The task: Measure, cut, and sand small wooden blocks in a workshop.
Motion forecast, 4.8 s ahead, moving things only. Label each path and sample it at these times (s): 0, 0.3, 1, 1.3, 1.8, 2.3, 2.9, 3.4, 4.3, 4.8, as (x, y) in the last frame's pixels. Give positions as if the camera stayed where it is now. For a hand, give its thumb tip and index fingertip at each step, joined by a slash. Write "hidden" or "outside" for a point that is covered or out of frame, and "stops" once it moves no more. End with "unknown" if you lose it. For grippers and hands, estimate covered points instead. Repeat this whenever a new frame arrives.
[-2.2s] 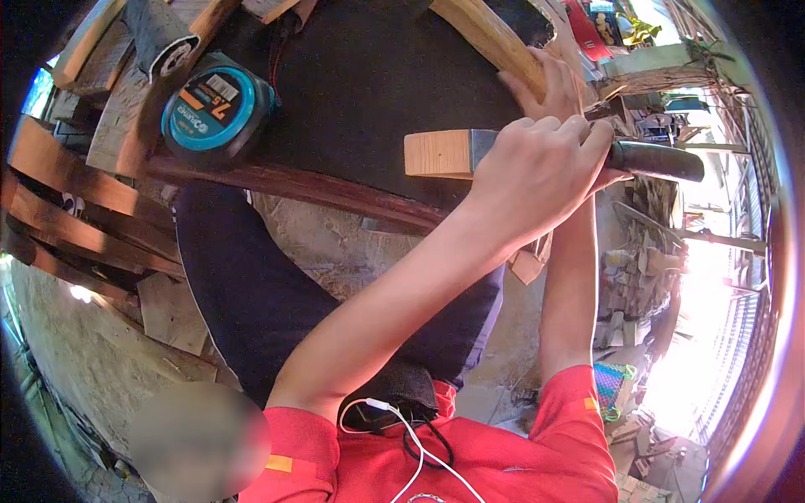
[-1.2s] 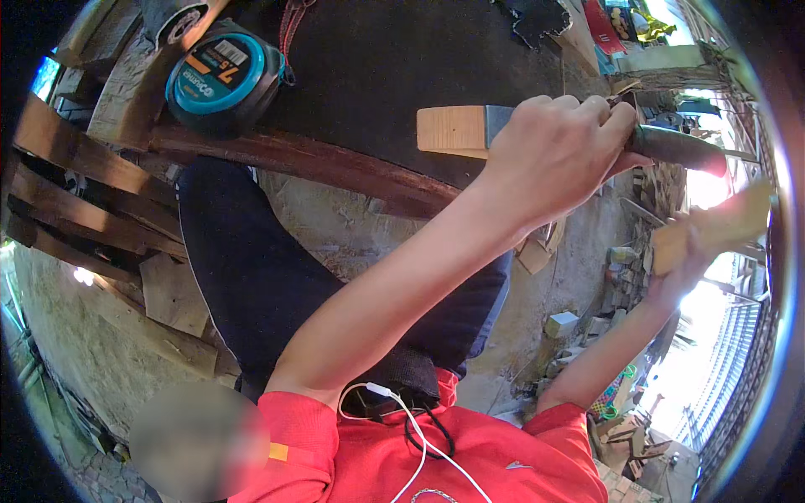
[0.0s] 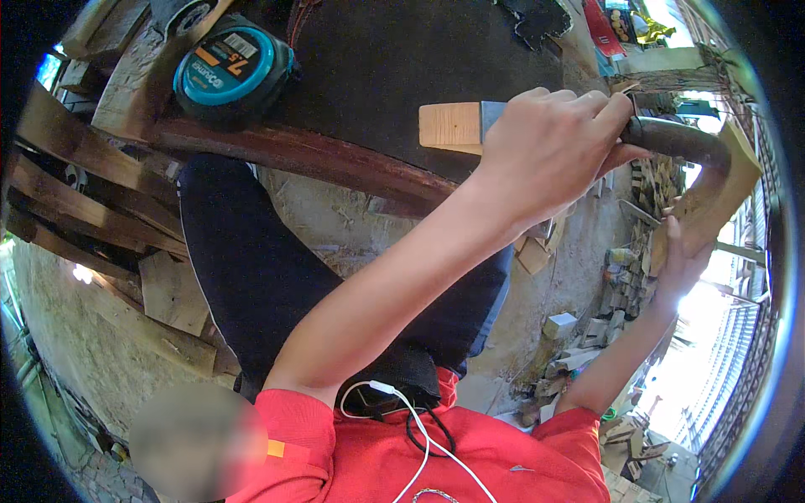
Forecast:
chisel with dark handle: (625, 130) (620, 123) (609, 120) (606, 118) (602, 118) (598, 113) (588, 107) (582, 106) (614, 130) (586, 128)
long wooden mallet block: (709, 201) (710, 197) (714, 209) (713, 204) (714, 212) (715, 205) (718, 205) (720, 208) (723, 217) (662, 175)
left hand: (642, 163)/(605, 124) (640, 162)/(600, 124) (626, 153)/(582, 119) (625, 153)/(580, 116) (618, 153)/(576, 117) (611, 144)/(572, 114) (604, 139)/(566, 105) (596, 135)/(566, 99) (617, 155)/(604, 115) (585, 146)/(579, 111)
right hand: (681, 219)/(709, 215) (677, 219)/(708, 212) (683, 213)/(713, 208) (675, 210)/(703, 202) (679, 214)/(699, 201) (674, 209)/(706, 199) (690, 204)/(711, 198) (695, 209)/(709, 196) (693, 229)/(701, 213) (639, 225)/(671, 195)

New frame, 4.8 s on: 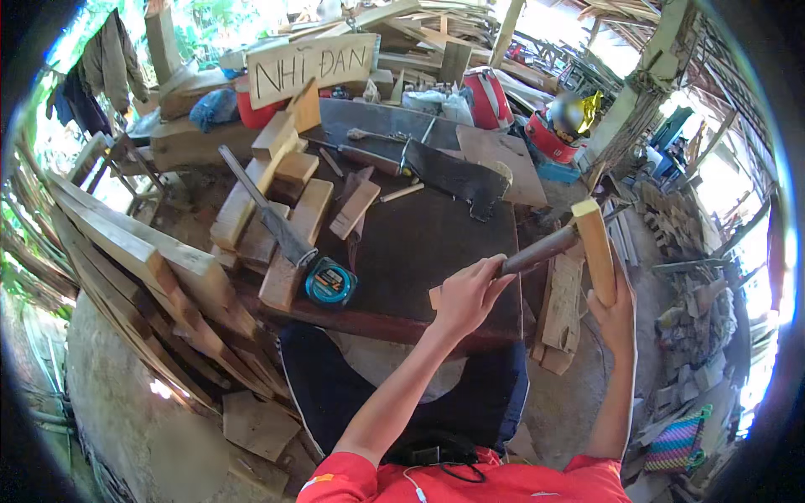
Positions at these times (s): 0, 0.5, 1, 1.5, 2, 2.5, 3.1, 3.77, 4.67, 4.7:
chisel with dark handle: (508, 265) (494, 249) (486, 257) (483, 278) (462, 265) (515, 293) (505, 246) (504, 248) (493, 240) (492, 240)
long wooden mallet block: (596, 251) (515, 358) (499, 363) (495, 362) (495, 361) (579, 334) (655, 278) (633, 249) (609, 260) (611, 259)
left hand: (510, 276)/(502, 258) (491, 269)/(484, 261) (484, 269)/(477, 272) (484, 283)/(471, 281) (469, 271)/(457, 269) (540, 308)/(507, 282) (533, 258)/(497, 250) (530, 259)/(491, 259) (518, 246)/(483, 254) (518, 246)/(482, 254)
right hand: (592, 297)/(611, 259) (507, 372)/(502, 369) (490, 372)/(487, 367) (491, 369)/(486, 367) (491, 370)/(485, 369) (568, 346)/(568, 333) (650, 290)/(638, 271) (624, 259)/(617, 247) (598, 265)/(605, 247) (600, 264)/(607, 247)

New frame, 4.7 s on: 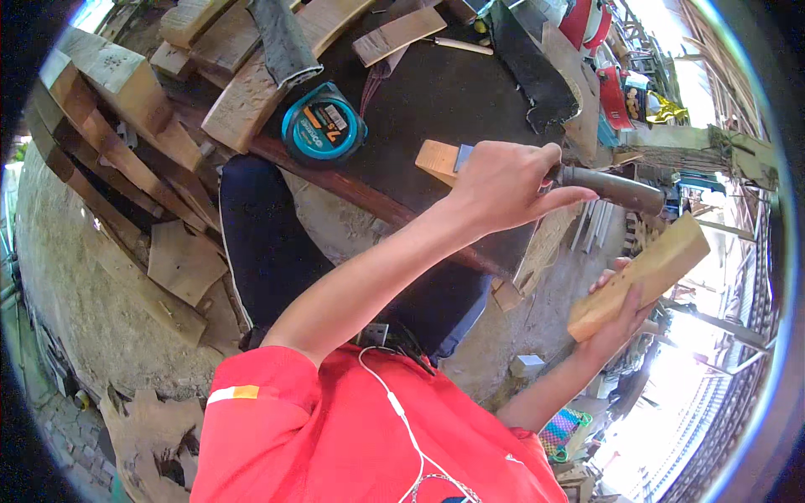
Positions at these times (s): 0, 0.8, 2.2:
chisel with dark handle: (561, 175) (554, 171) (520, 168)
long wooden mallet block: (642, 279) (631, 277) (597, 264)
left hand: (587, 206)/(536, 180) (575, 199)/(528, 174) (538, 193)/(498, 168)
right hand: (634, 278)/(642, 262) (625, 281)/(640, 262) (582, 269)/(611, 242)

